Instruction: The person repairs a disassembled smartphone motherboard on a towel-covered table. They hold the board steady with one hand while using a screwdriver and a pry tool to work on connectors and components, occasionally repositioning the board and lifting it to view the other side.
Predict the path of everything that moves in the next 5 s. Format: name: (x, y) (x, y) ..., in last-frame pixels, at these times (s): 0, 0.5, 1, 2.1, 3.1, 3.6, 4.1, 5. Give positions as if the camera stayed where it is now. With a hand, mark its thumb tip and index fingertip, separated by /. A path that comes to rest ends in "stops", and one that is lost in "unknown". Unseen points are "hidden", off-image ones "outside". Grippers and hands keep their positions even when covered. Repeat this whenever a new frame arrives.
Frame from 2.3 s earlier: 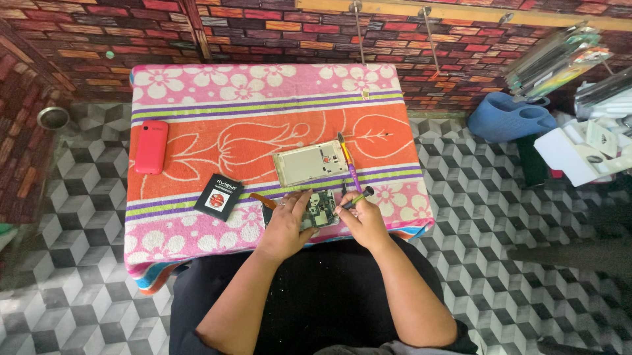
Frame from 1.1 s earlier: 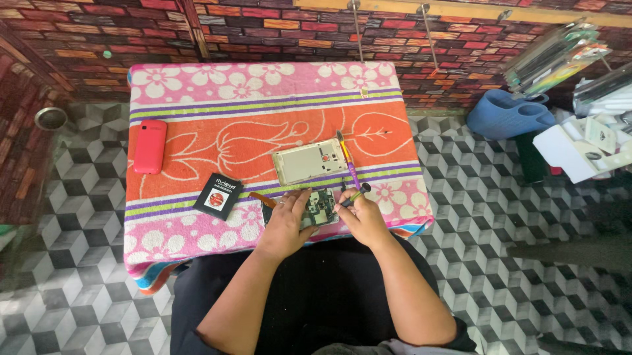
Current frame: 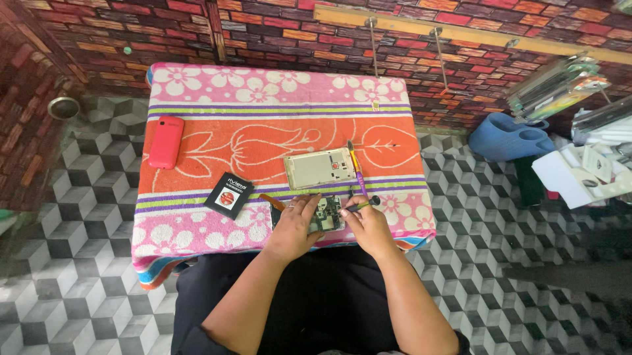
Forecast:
yellow-green screwdriver with black cap: (361, 205) (364, 206) (363, 205) (365, 204) (361, 210) (371, 229) (367, 218) (367, 218)
right hand: (343, 213)/(350, 207) (346, 212)/(351, 206) (346, 210)/(351, 205) (348, 210)/(353, 204) (344, 216)/(347, 212) (354, 234)/(359, 224) (349, 222)/(354, 216) (349, 221)/(353, 215)

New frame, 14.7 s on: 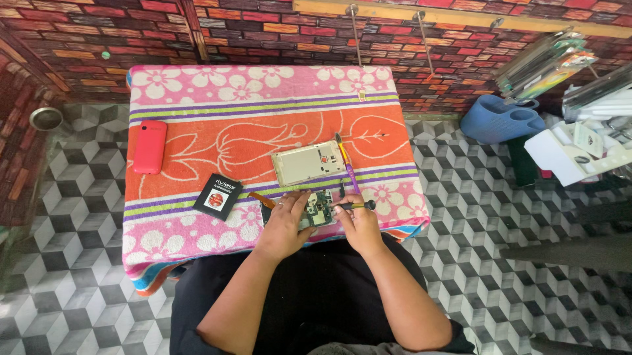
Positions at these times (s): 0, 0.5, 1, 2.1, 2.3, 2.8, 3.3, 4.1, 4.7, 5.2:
yellow-green screwdriver with black cap: (354, 205) (352, 206) (353, 206) (355, 205) (354, 205) (354, 204) (353, 206) (353, 207) (375, 197) (367, 197)
left hand: (313, 231)/(307, 192) (314, 231)/(307, 192) (314, 230)/(307, 191) (313, 231)/(306, 192) (312, 231)/(306, 193) (312, 231)/(306, 193) (312, 231)/(305, 193) (312, 232)/(305, 193) (317, 235)/(303, 199) (293, 205)/(319, 206)
right hand: (337, 208)/(342, 202) (335, 209)/(341, 202) (335, 208)/(341, 202) (336, 208)/(342, 204) (336, 208)/(341, 204) (336, 208)/(341, 203) (336, 210)/(340, 205) (335, 211)/(340, 206) (360, 195)/(361, 193) (357, 197)/(354, 196)

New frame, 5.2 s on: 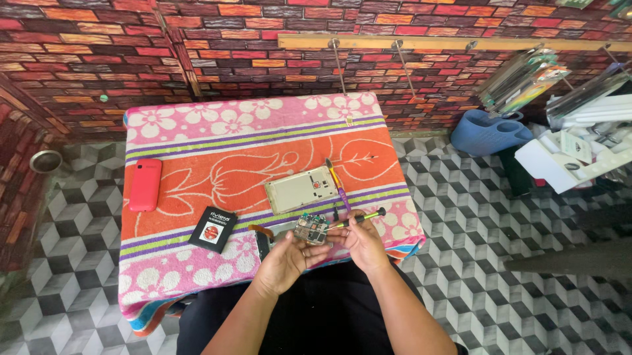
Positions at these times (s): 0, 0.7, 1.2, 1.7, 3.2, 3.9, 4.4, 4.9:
yellow-green screwdriver with black cap: (363, 218) (366, 220) (365, 220) (367, 220) (353, 229) (352, 227) (349, 229) (347, 229)
left hand: (290, 231)/(316, 230) (286, 232)/(317, 231) (288, 233)/(316, 231) (288, 235)/(309, 228) (314, 256)/(306, 216) stops
right hand: (354, 219)/(350, 217) (353, 222)/(351, 220) (353, 222)/(350, 220) (356, 220)/(353, 218) (335, 233)/(340, 227) (334, 230)/(338, 225) (331, 233)/(336, 225) (329, 232)/(334, 226)

